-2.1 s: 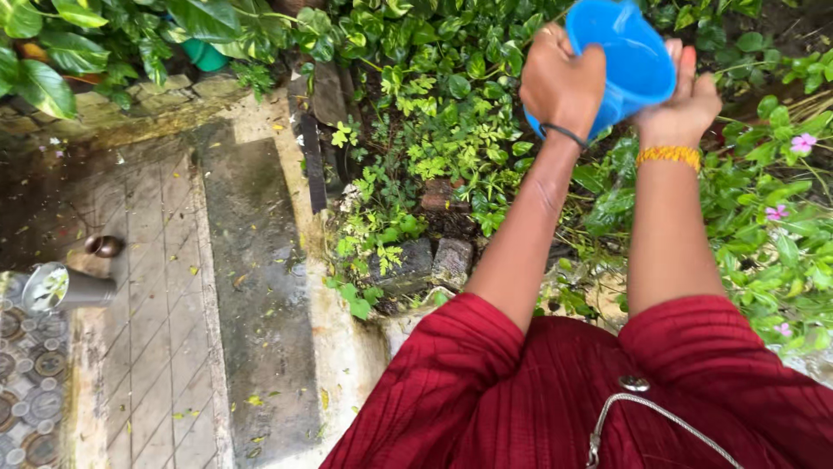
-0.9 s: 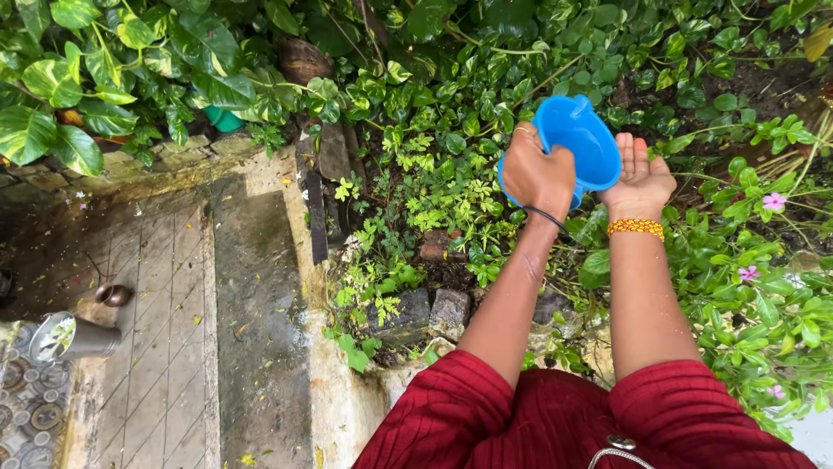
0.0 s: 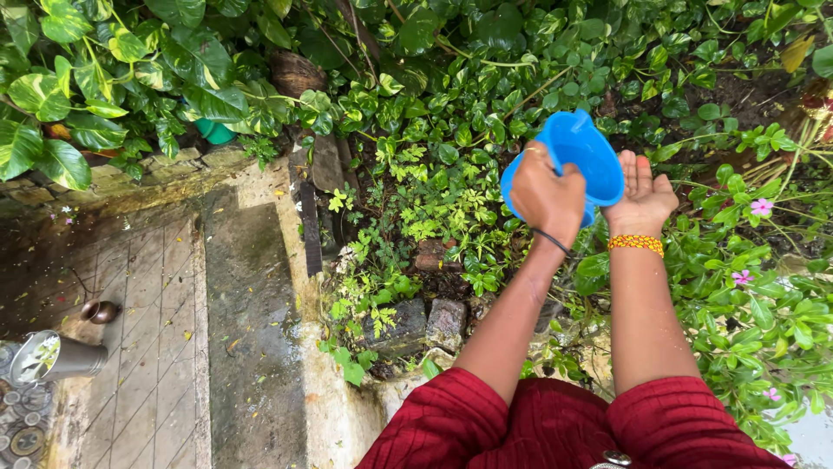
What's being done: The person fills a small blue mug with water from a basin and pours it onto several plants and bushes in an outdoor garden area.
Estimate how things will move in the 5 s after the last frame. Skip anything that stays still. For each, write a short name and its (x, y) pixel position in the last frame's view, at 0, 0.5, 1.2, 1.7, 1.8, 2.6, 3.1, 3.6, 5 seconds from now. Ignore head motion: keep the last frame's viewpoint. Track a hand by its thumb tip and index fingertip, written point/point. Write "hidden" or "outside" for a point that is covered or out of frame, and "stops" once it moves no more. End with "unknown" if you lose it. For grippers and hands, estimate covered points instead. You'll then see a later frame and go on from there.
blue plastic mug: (571, 167) (578, 161) (577, 160) (577, 162) (578, 165) (644, 151) (685, 161) (675, 169) (483, 20)
left hand: (564, 166)/(550, 169) (569, 158)/(554, 156) (582, 161)/(567, 155) (563, 161)/(545, 167) (569, 162)/(551, 167) (655, 148)/(643, 130) (672, 150)/(649, 153) (673, 166)/(656, 166) outside
right hand: (665, 181)/(642, 157) (668, 171)/(656, 153) (667, 183)/(650, 159) (673, 174)/(658, 148) (674, 176)/(658, 149) (739, 182)/(720, 155) (792, 196)/(776, 173) (762, 205)/(742, 189) (531, 58)/(524, 65)

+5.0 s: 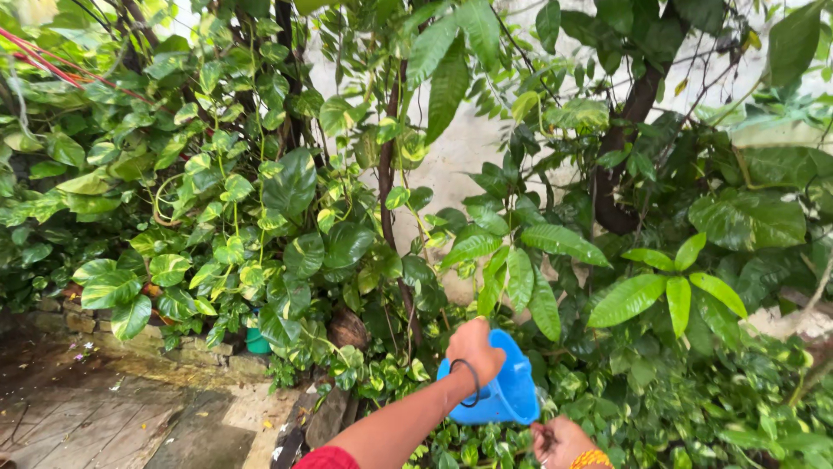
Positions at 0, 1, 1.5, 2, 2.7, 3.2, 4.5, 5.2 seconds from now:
blue plastic mug: (495, 383) (525, 345) (640, 347) (687, 344) outside outside outside outside
left hand: (490, 350)/(485, 345) (505, 301)/(497, 305) (625, 298)/(614, 293) (696, 300)/(685, 286) (665, 453)/(663, 464) outside outside outside
right hand: (538, 420)/(530, 423) (595, 339)/(595, 352) (713, 412)/(709, 419) (719, 425)/(705, 416) outside outside outside outside

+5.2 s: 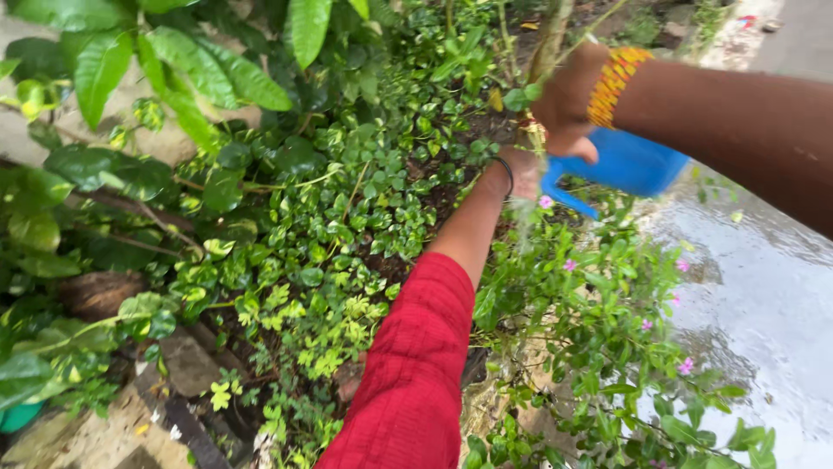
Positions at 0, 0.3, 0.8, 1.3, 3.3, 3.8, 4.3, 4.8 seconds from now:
blue plastic mug: (622, 156) (597, 74) (691, 235) (597, 140) hidden hidden hidden hidden
left hand: (540, 159)/(539, 165) (521, 108)/(525, 111) (509, 152)/(513, 156) (476, 152)/(481, 163) outside outside unknown
right hand: (599, 160)/(584, 130) (598, 91)/(610, 69) (646, 230)/(646, 201) (572, 126)/(586, 104) unknown

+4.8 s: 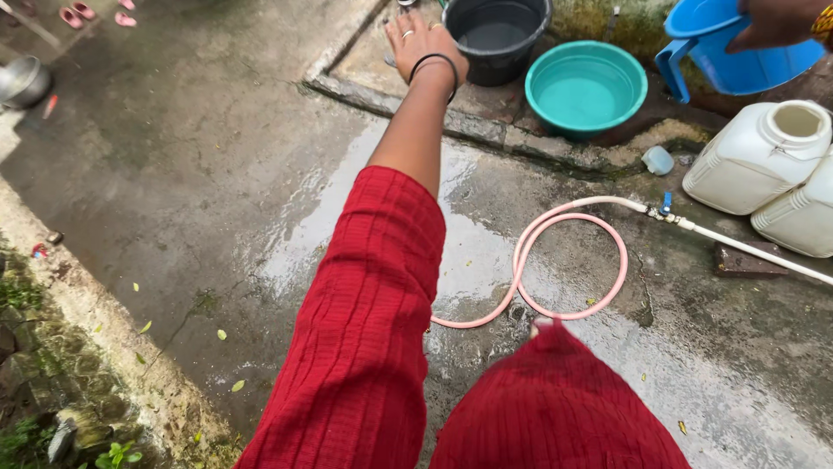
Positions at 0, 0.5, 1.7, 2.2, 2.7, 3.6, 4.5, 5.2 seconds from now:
blue plastic mug: (739, 42) outside outside outside (596, 73) (576, 115) (586, 131) (624, 11)
left hand: (448, 52)/(427, 25) (380, 18)/(361, 6) outside outside (536, 48)/(540, 28) (537, 105)/(536, 80) (540, 79)/(546, 62) outside
right hand: (720, 58)/(731, 16) (648, 6)/outside outside (641, 16)/(650, 6) (593, 84)/(601, 81) (579, 123)/(578, 122) (583, 145)/(580, 144) (617, 32)/(611, 26)

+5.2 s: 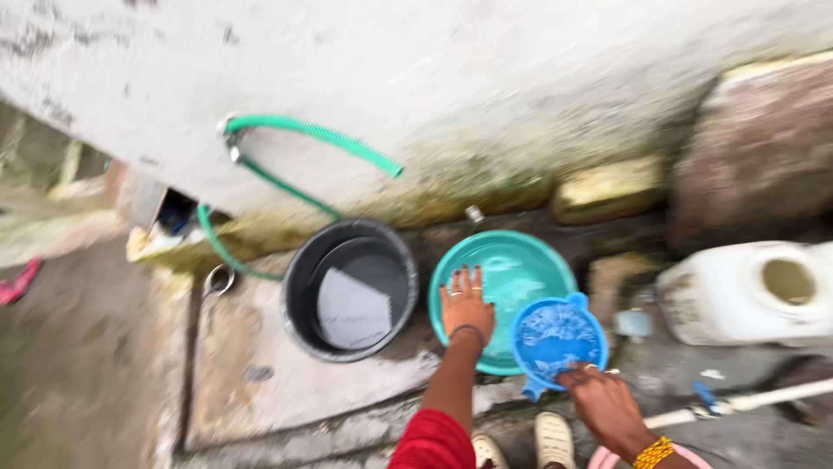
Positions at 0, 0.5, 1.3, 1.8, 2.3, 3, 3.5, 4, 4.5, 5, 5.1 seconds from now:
blue plastic mug: (558, 343) (731, 416) hidden hidden hidden hidden hidden hidden hidden hidden hidden
left hand: (495, 305)/(479, 267) (629, 285)/(645, 235) outside unknown
right hand: (585, 393)/(563, 375) outside/(707, 464) outside unknown

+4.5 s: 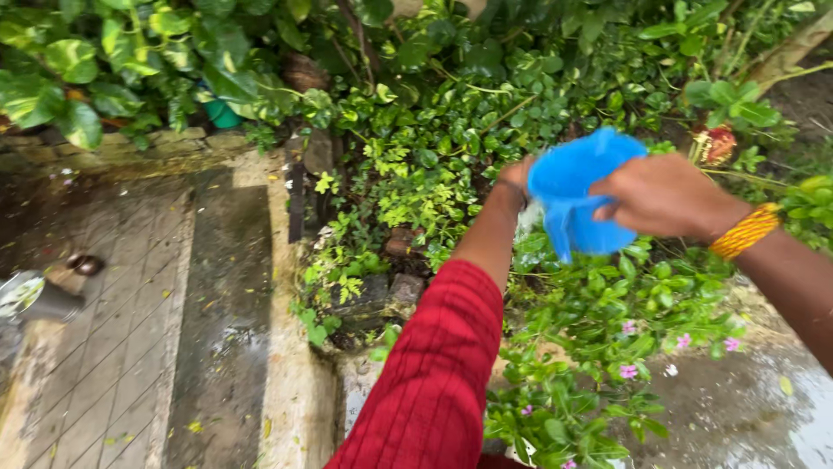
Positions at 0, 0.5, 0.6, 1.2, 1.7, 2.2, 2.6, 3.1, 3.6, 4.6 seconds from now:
blue plastic mug: (588, 193) (664, 211) (652, 217) (613, 125) (642, 173) (649, 130) (726, 222) (629, 95) (745, 217) (811, 230)
left hand: (538, 153)/(543, 153) (576, 136)/(568, 139) (575, 147)/(568, 150) (553, 117)/(564, 114) (559, 126)/(567, 121) (577, 104)/(578, 107) (576, 109)/(578, 110) (581, 92)/(576, 97) (575, 109)/(569, 109) (661, 140)/(654, 139)
right hand: (605, 227)/(596, 214) (662, 236)/(672, 224) (654, 240)/(662, 225) (613, 156)/(625, 142) (643, 190)/(645, 172) (648, 159)/(661, 146) (717, 238)/(725, 224) (631, 117)/(642, 103) (739, 223)/(751, 211) (807, 244)/(816, 226)

